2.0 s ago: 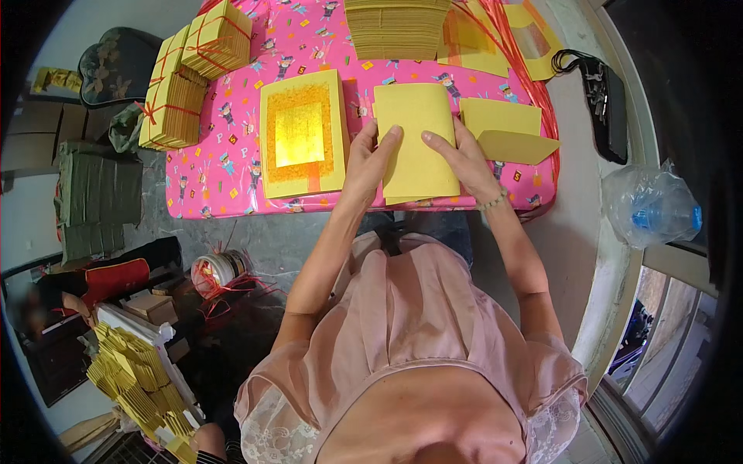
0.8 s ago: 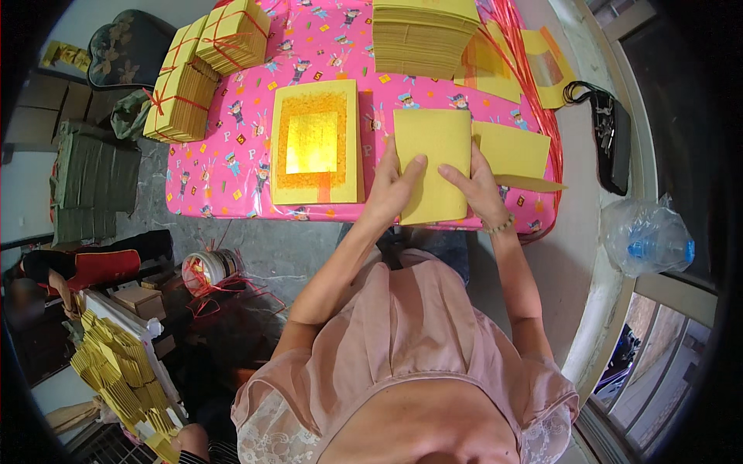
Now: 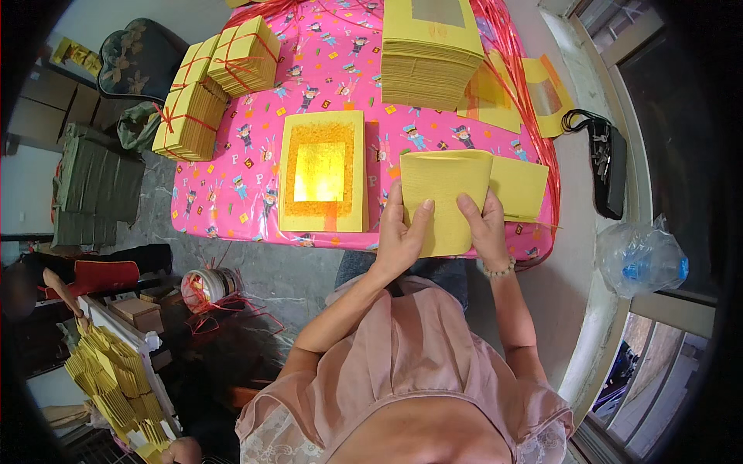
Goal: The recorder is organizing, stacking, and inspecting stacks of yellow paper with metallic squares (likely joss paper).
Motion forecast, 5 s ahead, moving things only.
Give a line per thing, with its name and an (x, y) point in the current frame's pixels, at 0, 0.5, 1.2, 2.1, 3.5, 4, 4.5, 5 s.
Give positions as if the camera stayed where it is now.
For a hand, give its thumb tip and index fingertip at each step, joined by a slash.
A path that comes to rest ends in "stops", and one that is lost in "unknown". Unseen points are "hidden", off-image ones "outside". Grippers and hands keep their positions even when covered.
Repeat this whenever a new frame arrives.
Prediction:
folded bundle of yellow paper: (445, 201) (436, 201) (424, 205) (423, 214) (417, 189) (431, 225) (412, 202) (416, 199)
single creased yellow sheet with silver square: (519, 190) (519, 190) (519, 190) (519, 190) (519, 190) (519, 190) (508, 213) (506, 184)
left hand: (431, 201)/(423, 179) (422, 195)/(416, 172) (414, 197)/(405, 175) (413, 203)/(408, 178) (402, 182)/(391, 158) (425, 211)/(423, 181) (399, 187)/(395, 162) (406, 179)/(403, 156)
right hand: (460, 197)/(457, 176) (450, 191)/(445, 179) (456, 174)/(448, 176) (450, 200)/(441, 209) (448, 225)/(444, 240) (466, 222)/(459, 223) (495, 269)/(494, 264) (506, 196)/(510, 194)

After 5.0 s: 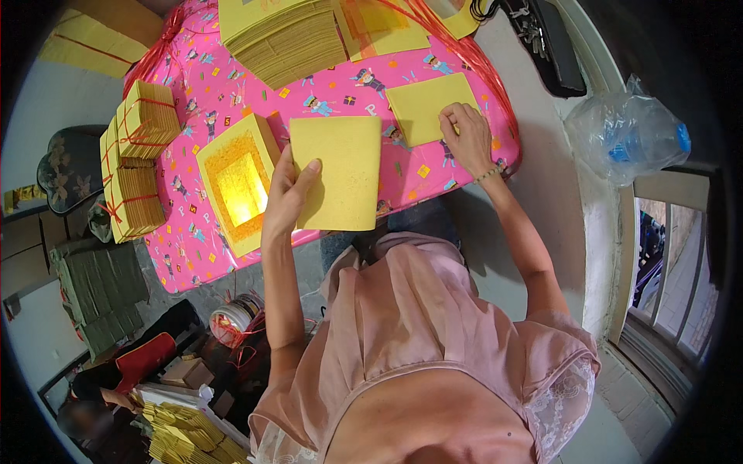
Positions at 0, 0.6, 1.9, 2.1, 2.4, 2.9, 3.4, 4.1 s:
folded bundle of yellow paper: (337, 172) (428, 102) (437, 107) (436, 106) (434, 108) (432, 108) (443, 106) (443, 106)
tall stack of yellow paper with silver squares: (280, 32) (280, 32) (280, 32) (280, 32) (280, 32) (280, 32) (280, 32) (281, 8)
left hand: (315, 158)/(307, 135) (437, 92)/(435, 85) (428, 94)/(418, 81) (430, 91)/(418, 80) (429, 93)/(418, 82) (436, 93)/(422, 81) (392, 88)/(381, 76) (241, 72)/(269, 63)
right hand: (444, 117)/(447, 114) (462, 107)/(455, 104) (470, 110)/(476, 106) (468, 111)/(478, 102) (448, 117)/(466, 89) (429, 125)/(448, 90) (437, 117)/(454, 86) (353, 7)/(334, 20)

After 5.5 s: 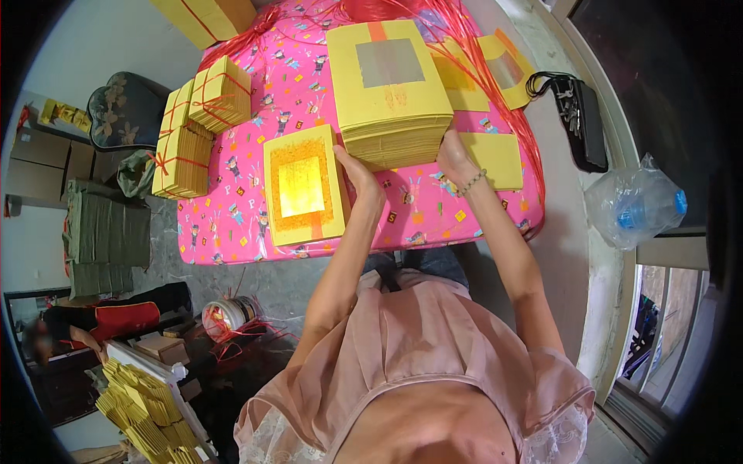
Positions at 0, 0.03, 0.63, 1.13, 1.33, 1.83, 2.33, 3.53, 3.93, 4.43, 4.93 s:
tall stack of yellow paper with silver squares: (389, 90) (389, 93) (400, 130) (405, 141) stops
left hand: (331, 145)/(344, 140) (331, 148)/(343, 142) (337, 193)/(352, 182) (340, 210)/(359, 192) (381, 246)/(394, 237) (592, 353)/(590, 362) (543, 240)/(550, 256) (571, 276)/(575, 282) (523, 248)/(527, 254) (342, 215)/(335, 188) (361, 194)/(323, 150)
right hand: (444, 114)/(425, 111) (444, 117)/(426, 113) (455, 161)/(437, 155) (472, 178)/(449, 165) (481, 220)/(474, 215) (330, 286)/(326, 279) (297, 296)/(273, 296) (322, 300)/(304, 278) (351, 282)/(328, 264) (475, 239)/(469, 237) (465, 94)/(464, 73)

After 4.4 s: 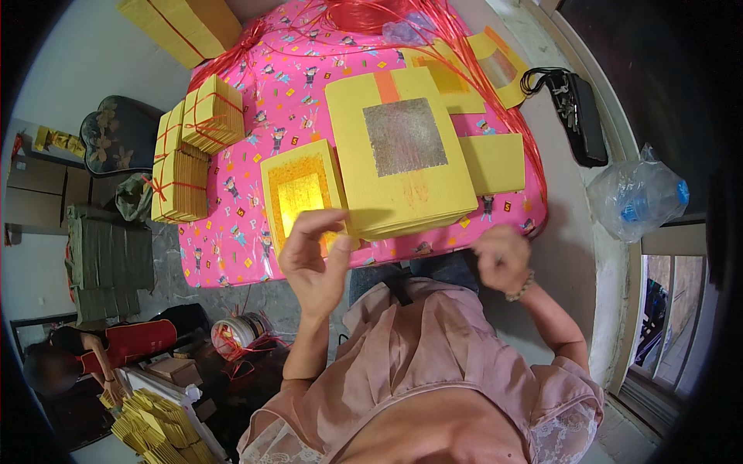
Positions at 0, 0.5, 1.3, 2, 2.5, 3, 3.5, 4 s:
left hand: (347, 236)/(338, 210) (365, 212)/(322, 170) (443, 213)/(432, 157) (444, 218)/(432, 173) (443, 219)/(432, 168) (446, 223)/(433, 169) (433, 208)/(424, 152) (392, 177)/(393, 141)
right hand: (482, 246)/(476, 245) (462, 100)/(459, 78) (406, 94)/(401, 85) (432, 127)/(421, 115) (428, 119)/(417, 107) (421, 101)/(410, 80) (452, 107)/(448, 77) (467, 220)/(476, 178)

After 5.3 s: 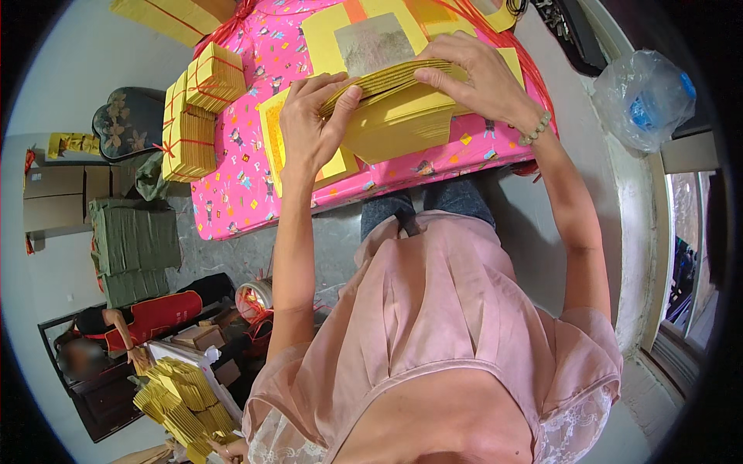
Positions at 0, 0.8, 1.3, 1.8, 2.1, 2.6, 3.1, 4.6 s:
tall stack of yellow paper with silver squares: (377, 79) (389, 73) (386, 79) (383, 84) (382, 83) (392, 88) (410, 110) (427, 134)
left hand: (359, 92)/(351, 81) (334, 140)/(351, 128) (339, 145)/(352, 134) (338, 142)/(350, 133) (337, 141)/(350, 133) (348, 146)/(360, 138) (346, 173)/(358, 157) (355, 191)/(382, 177)
right hand: (423, 77)/(427, 60) (476, 108)/(465, 107) (454, 117)/(446, 110) (469, 82)/(461, 85) (442, 98)/(426, 98) (452, 123)/(443, 112) (469, 140)/(459, 130) (501, 43)/(472, 53)

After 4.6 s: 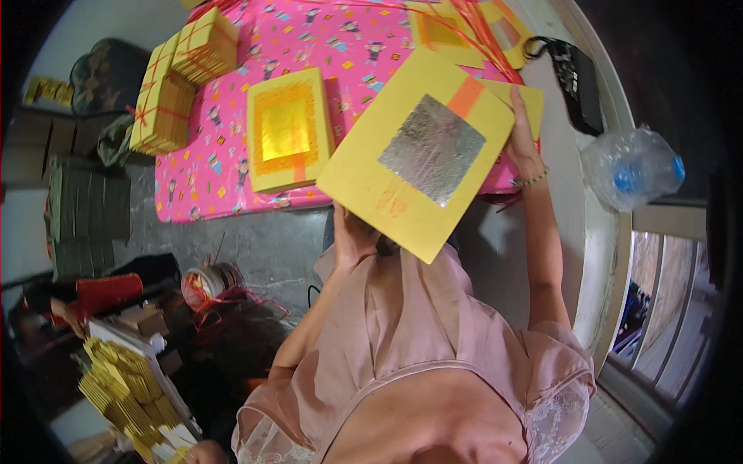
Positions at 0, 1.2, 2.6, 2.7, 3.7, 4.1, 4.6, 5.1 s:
tall stack of yellow paper with silver squares: (418, 154) (438, 164) (405, 102) (405, 100) (407, 87) (387, 83) (384, 84) (375, 82)
left hand: (334, 197)/(360, 186) (344, 154)/(372, 159) (371, 26)/(386, 48) (373, 24)/(387, 46) (344, 142)/(370, 133) (323, 143)/(343, 129) (316, 148)/(335, 130) (306, 149)/(328, 130)
right hand: (514, 86)/(481, 86) (517, 176)/(503, 164) (462, 163)/(440, 158) (456, 165)/(434, 160) (479, 131)/(468, 129) (462, 134)/(446, 134) (449, 118)/(435, 110) (451, 100)/(434, 92)

